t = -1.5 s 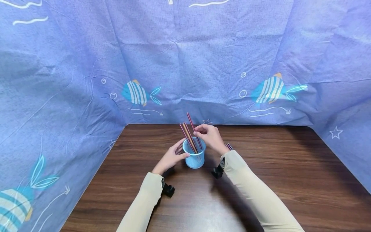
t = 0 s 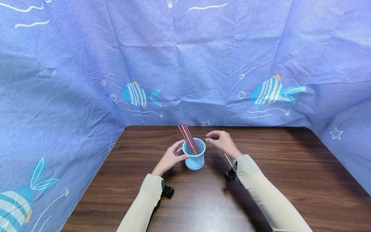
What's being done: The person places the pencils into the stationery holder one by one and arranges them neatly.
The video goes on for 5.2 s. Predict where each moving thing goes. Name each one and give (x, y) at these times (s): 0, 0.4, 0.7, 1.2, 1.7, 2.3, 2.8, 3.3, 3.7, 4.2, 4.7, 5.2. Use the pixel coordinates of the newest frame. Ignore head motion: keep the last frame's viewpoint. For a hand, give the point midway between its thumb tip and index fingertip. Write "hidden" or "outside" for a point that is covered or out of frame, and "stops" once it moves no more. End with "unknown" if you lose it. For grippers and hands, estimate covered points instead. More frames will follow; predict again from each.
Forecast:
dark blue striped pencil: hidden hidden hidden hidden (241, 163) (242, 163) (243, 161) (244, 161) (243, 158) (238, 152) (228, 143) (217, 131)
right hand: (207, 138) (217, 141) (225, 145) (233, 152) (238, 158) (239, 159) (241, 159) (241, 159) (240, 155) (235, 148) (225, 139) (216, 128)

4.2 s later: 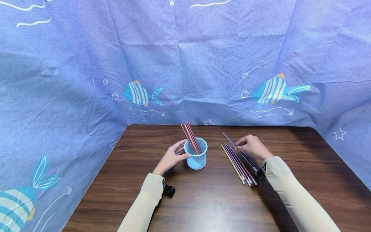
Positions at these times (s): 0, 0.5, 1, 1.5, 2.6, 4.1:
dark blue striped pencil: (241, 152) (230, 143) (219, 131) (211, 123) (198, 133) (194, 137)
right hand: (237, 148) (227, 139) (218, 127) (210, 120) (197, 131) (196, 137)

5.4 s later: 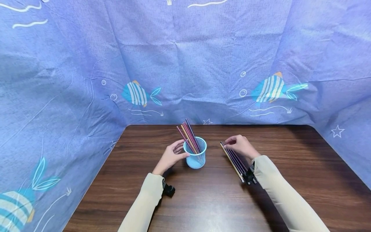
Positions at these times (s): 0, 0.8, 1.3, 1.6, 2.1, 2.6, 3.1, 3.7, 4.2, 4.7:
red striped pencil: hidden (239, 162) (241, 161) (242, 160) (243, 160) (242, 156) (236, 149) (225, 133) (216, 126) (207, 122)
right hand: (226, 145) (236, 157) (239, 158) (240, 158) (240, 157) (239, 152) (233, 144) (223, 129) (214, 121) (206, 117)

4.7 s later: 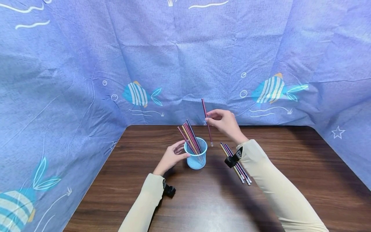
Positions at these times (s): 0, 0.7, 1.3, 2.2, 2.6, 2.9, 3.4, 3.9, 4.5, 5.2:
red striped pencil: (208, 122) (197, 125) (197, 134) (193, 138) (193, 138) (193, 138) hidden hidden hidden hidden
right hand: (206, 118) (197, 122) (196, 132) (197, 138) (200, 137) (206, 137) (219, 141) (230, 149) (235, 156) (236, 157)

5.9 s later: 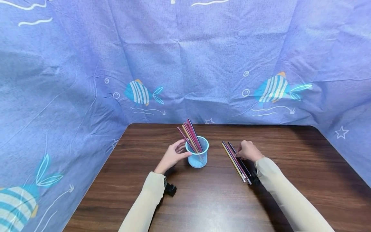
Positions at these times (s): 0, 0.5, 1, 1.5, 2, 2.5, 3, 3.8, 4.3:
dark blue striped pencil: (241, 161) (241, 161) (240, 159) (238, 155) (232, 148) (222, 140) (212, 129) (201, 123) (200, 131)
right hand: (238, 157) (238, 157) (237, 155) (234, 150) (229, 143) (219, 136) (211, 125) (200, 119) (198, 128)

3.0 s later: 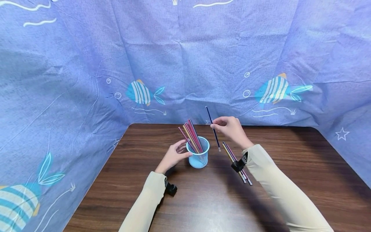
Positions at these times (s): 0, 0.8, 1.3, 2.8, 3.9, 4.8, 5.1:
dark blue striped pencil: (213, 129) (202, 123) (201, 131) (198, 137) stops
right hand: (212, 125) (201, 120) (199, 128) (196, 137) (209, 137) (233, 155) (236, 160)

